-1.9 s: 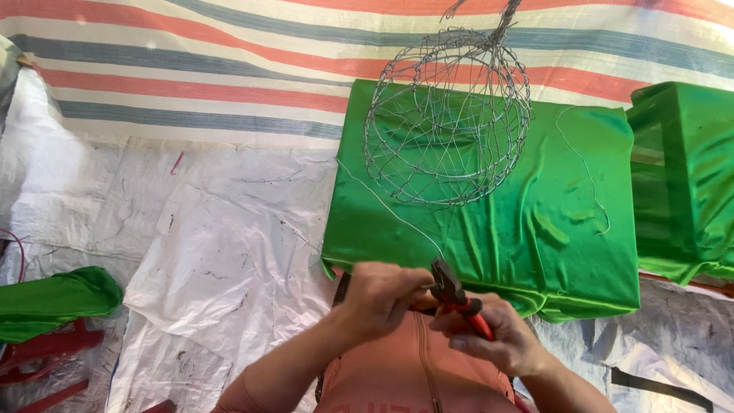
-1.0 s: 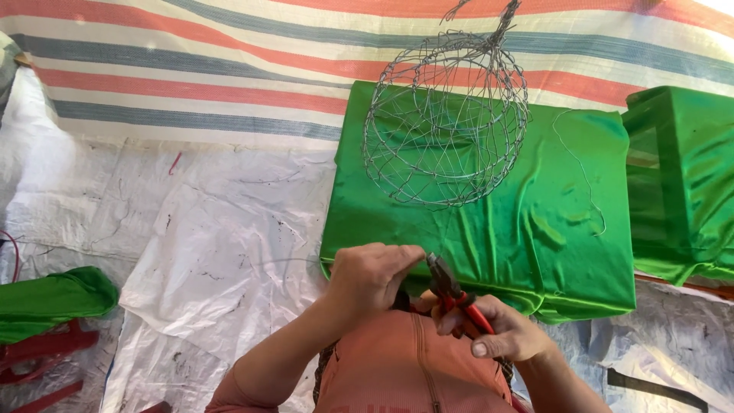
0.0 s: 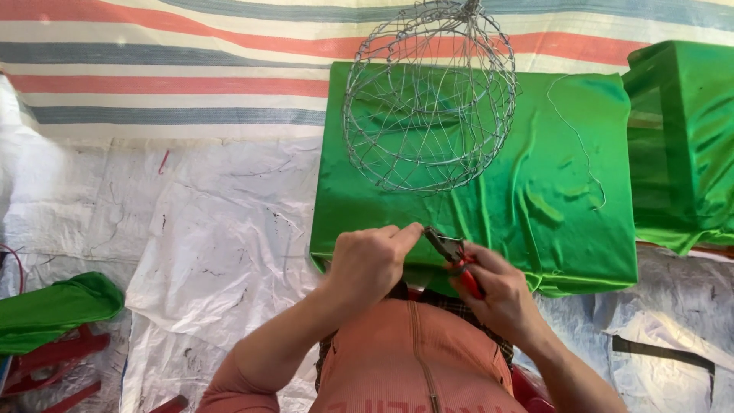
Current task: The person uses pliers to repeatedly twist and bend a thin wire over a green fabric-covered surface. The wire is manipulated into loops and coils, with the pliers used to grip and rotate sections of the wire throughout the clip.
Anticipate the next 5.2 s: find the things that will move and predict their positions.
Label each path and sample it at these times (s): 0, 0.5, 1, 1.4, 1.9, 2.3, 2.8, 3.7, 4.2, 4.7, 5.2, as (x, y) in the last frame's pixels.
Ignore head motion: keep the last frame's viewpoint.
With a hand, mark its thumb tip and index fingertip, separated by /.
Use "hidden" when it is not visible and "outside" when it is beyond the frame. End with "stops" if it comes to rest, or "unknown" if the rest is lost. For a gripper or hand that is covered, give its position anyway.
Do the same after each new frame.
red-handled pliers: (458, 262) (486, 250) (479, 259) (465, 271) (462, 271) (457, 273) (467, 279) (467, 289) (461, 278) (450, 287) (468, 288)
long thin metal wire: (424, 231) (457, 224) (449, 250) (444, 239) (437, 235) (433, 233) (434, 246) (437, 256) (439, 245) (411, 214) (436, 233)
left hand: (394, 241)/(417, 227) (441, 225)/(453, 222) (440, 254)/(449, 269) (439, 254)/(433, 264) (432, 245)/(431, 249) (429, 245)/(433, 239) (426, 253)/(433, 250) (428, 262)/(435, 261) (432, 254)/(439, 251) (398, 224)/(411, 224) (426, 238)/(431, 222)
right hand: (453, 282)/(450, 272) (477, 257)/(482, 257) (482, 266)/(485, 266) (461, 288)/(454, 280) (457, 285)/(451, 272) (443, 300)/(436, 282) (461, 319)/(446, 295) (457, 318)/(451, 314) (463, 288)/(449, 285) (451, 326)/(434, 309) (464, 332)/(450, 321)

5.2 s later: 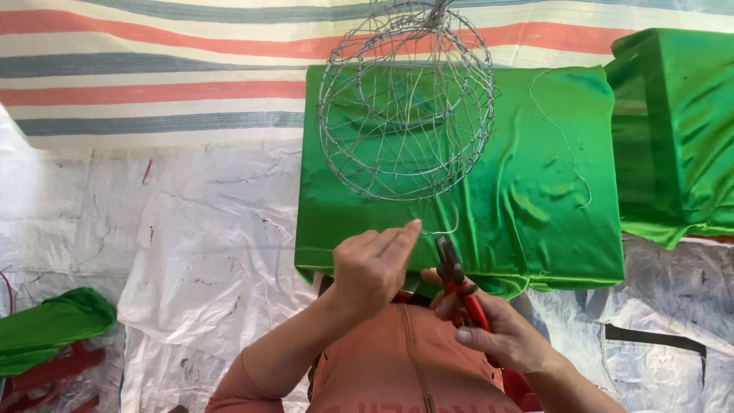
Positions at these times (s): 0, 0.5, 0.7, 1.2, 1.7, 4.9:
red-handled pliers: (459, 287) (494, 258) (499, 252) (486, 241) (488, 256) (557, 212)
long thin metal wire: (424, 233) (468, 223) (475, 217) (466, 194) (467, 217) hidden
left hand: (414, 238)/(418, 221) (457, 236)/(467, 231) (460, 222)/(473, 215) (450, 199)/(462, 179) (463, 226)/(470, 228) (446, 309)/(452, 271)
right hand: (457, 332)/(442, 321) (474, 299)/(477, 294) (485, 302)/(484, 297) (475, 291)/(469, 289) (466, 286)/(465, 279) (515, 373)/(508, 372)

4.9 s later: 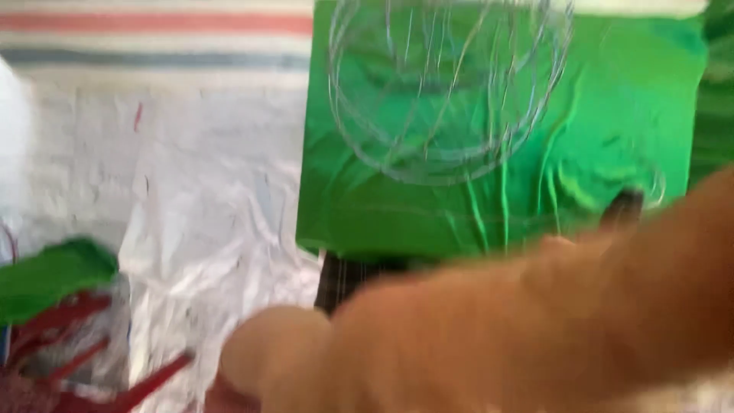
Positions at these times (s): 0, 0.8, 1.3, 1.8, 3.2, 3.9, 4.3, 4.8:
red-handled pliers: (620, 216) (582, 294) (519, 264) (494, 267) (486, 304) (470, 291) (461, 316) (502, 338)
long thin metal wire: hidden (562, 250) (502, 213) (470, 236) (456, 297) (438, 265) (414, 214) (482, 260)
left hand: (467, 314)/(478, 272) (546, 268)/(544, 274) (487, 229)/(497, 218) (453, 247)/(466, 261) (441, 317)/(461, 299) (424, 281)/(443, 285) (383, 221)/(404, 230) (456, 269)/(472, 258)
right hand: (544, 398)/(535, 394) (540, 347)/(531, 320) (484, 299)/(486, 273) (465, 289)/(462, 258) (475, 315)/(479, 276) (454, 309)/(473, 285) (451, 362)/(446, 336) outside/(477, 362)

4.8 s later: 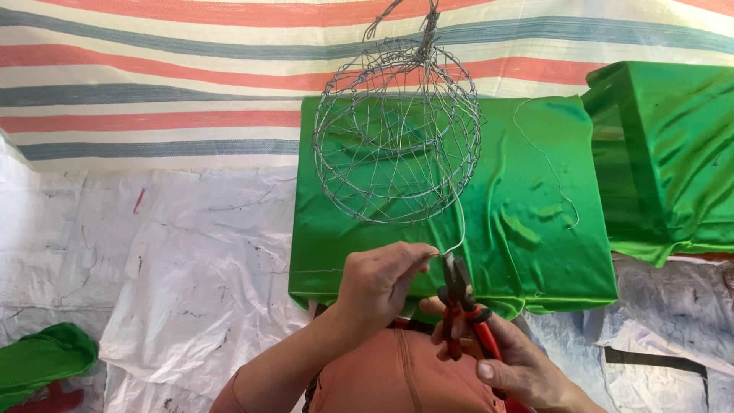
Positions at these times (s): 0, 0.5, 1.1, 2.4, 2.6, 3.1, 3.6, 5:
red-handled pliers: (463, 307) (463, 299) (459, 282) (465, 284) (467, 289) (467, 288) (467, 291) (473, 291)
long thin metal wire: (442, 252) (439, 249) (433, 232) (443, 236) (445, 243) (446, 240) (444, 245) (446, 267)
left hand: (425, 262)/(434, 251) (422, 252)/(433, 244) (416, 240)/(427, 229) (416, 243)/(438, 228) (421, 252)/(441, 236) (422, 253)/(441, 238) (421, 254)/(436, 239) (442, 278)/(448, 281)
right hand: (479, 364)/(451, 334) (473, 348)/(452, 321) (462, 325)/(451, 318) (461, 326)/(450, 324) (460, 332)/(451, 328) (451, 327)/(445, 318) (462, 337)/(444, 324) (455, 312)/(469, 301)

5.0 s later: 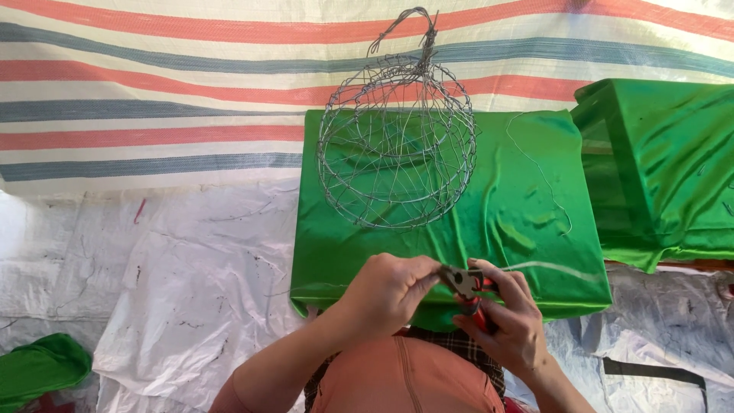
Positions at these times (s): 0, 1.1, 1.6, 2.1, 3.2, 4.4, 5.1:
red-handled pliers: (469, 295) (470, 303) (481, 293) (481, 294) (473, 289) (478, 287) (473, 269)
long thin metal wire: (443, 270) (437, 264) (429, 264) (442, 263) (428, 266) (421, 260) (427, 248)
left hand: (439, 281)/(445, 283) (427, 278)/(438, 276) (406, 270)/(418, 259) (440, 268)/(435, 266) (428, 276)/(419, 273) (397, 264)/(411, 272) (412, 260)/(424, 266)
right hand: (452, 316)/(465, 305) (469, 351)/(450, 331) (479, 336)/(462, 327) (466, 323)/(465, 322) (458, 316)/(455, 312) (459, 323)/(454, 298) (458, 295)/(462, 283)

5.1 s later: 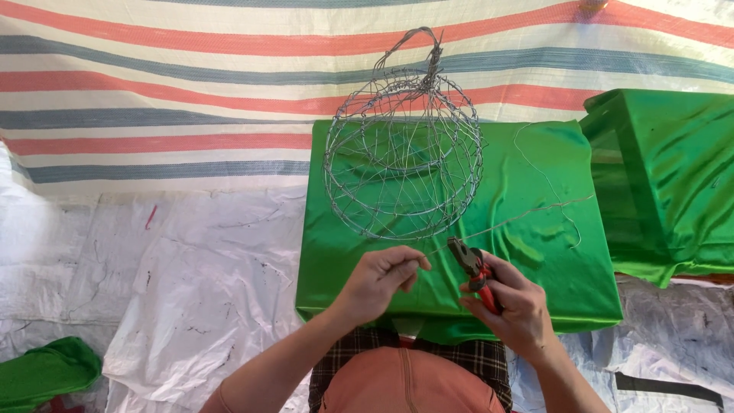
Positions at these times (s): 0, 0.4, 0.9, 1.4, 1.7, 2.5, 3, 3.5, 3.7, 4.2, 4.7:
red-handled pliers: (477, 275) (488, 277) (520, 262) (517, 254) (447, 290) (441, 302) (448, 308) (451, 303) (458, 303) (473, 289) (473, 300)
long thin metal wire: (431, 254) (417, 256) (419, 253) (401, 252) (413, 251) (415, 263) (417, 273) (421, 271) (425, 269) (414, 273) (418, 289)
left hand: (416, 266)/(428, 271) (405, 265)/(415, 262) (400, 267)/(409, 249) (383, 258)/(398, 259) (400, 263)/(415, 267) (411, 271)/(405, 279) (413, 281)/(419, 290) (415, 281)/(425, 282) (414, 285)/(425, 276) (399, 290)/(404, 279) (410, 301)/(419, 310)
right hand: (462, 302)/(466, 289) (470, 314)/(470, 291) (497, 290)/(496, 291) (498, 296)/(487, 287) (439, 330)/(430, 315) (441, 346)/(432, 344) (444, 350)/(441, 349) (445, 334)/(441, 325) (452, 334)/(444, 327) (465, 325)/(457, 320) (461, 336)/(456, 319)

